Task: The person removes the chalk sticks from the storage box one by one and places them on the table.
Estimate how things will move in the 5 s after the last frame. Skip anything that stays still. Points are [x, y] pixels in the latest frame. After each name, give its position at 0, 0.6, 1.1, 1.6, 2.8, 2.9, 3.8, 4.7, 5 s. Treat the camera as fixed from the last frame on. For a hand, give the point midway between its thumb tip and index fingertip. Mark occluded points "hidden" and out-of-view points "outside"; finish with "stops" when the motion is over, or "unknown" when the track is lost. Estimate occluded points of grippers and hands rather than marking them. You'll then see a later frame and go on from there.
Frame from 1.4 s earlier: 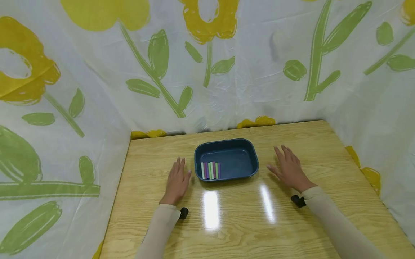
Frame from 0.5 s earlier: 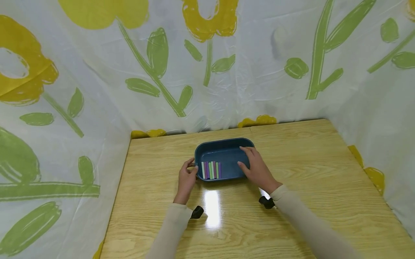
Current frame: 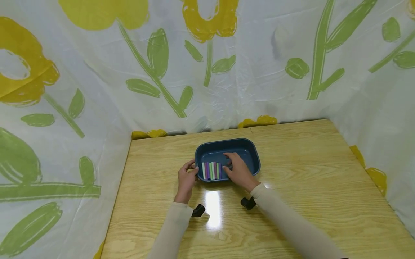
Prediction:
purple chalk stick: [220, 170] [220, 170] [220, 171] [220, 170] [235, 158] [240, 156] [275, 162] stops
right hand: [222, 161] [221, 163] [219, 166] [218, 168] [234, 152] [240, 150] [275, 155] [279, 159] [277, 155]

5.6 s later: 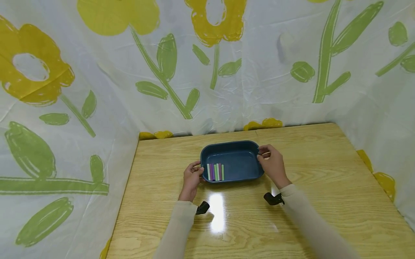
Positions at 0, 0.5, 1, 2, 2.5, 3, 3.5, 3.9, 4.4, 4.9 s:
green chalk stick: [223, 172] [223, 172] [223, 172] [223, 172] [223, 172] [223, 172] [223, 172] [224, 168] [238, 159] [263, 157]
right hand: [258, 153] [239, 157] [226, 160] [222, 163] [223, 165] [221, 168] [221, 168] [222, 162] [237, 152] [264, 149]

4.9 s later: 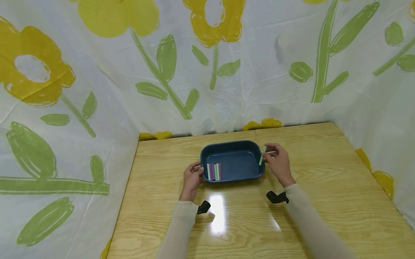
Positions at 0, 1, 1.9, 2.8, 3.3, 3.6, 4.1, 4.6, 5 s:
green chalk stick: [263, 156] [287, 164] [288, 166] hidden hidden [282, 165] stops
right hand: [263, 149] [289, 156] [288, 159] [280, 153] [259, 153] [247, 154] [229, 159] [221, 159] [219, 161]

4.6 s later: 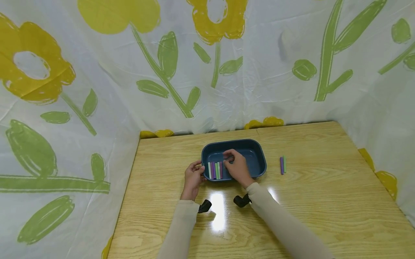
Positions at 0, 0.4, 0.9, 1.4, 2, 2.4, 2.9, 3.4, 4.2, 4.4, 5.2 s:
pinkish-purple chalk stick: [221, 170] [221, 170] [221, 170] [221, 170] [222, 170] [223, 170] [223, 164] [240, 158] [266, 158] [271, 158] [288, 163]
right hand: [222, 158] [221, 160] [221, 163] [219, 166] [220, 169] [221, 166] [222, 159] [240, 152] [266, 151] [271, 152] [289, 157]

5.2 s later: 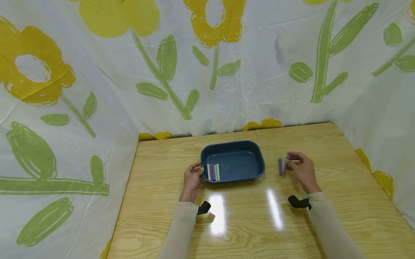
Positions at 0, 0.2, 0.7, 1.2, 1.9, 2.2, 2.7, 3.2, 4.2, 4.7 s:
right hand: [287, 158] [289, 159] [289, 160] [288, 160] [267, 154] [259, 153] [242, 156] [226, 159] [216, 163] [216, 167]

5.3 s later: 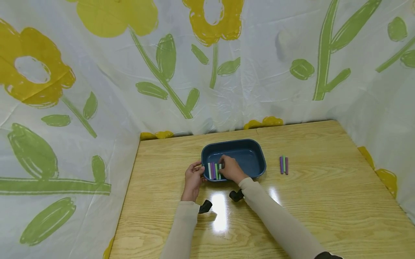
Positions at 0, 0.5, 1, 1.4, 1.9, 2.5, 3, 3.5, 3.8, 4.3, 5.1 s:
white chalk stick: [220, 171] [223, 164] [247, 158] [269, 156] [290, 161] [292, 167] stops
right hand: [218, 168] [222, 158] [247, 151] [269, 149] [291, 153] [292, 160] [290, 158] [270, 152] [255, 152] [232, 157] [217, 159]

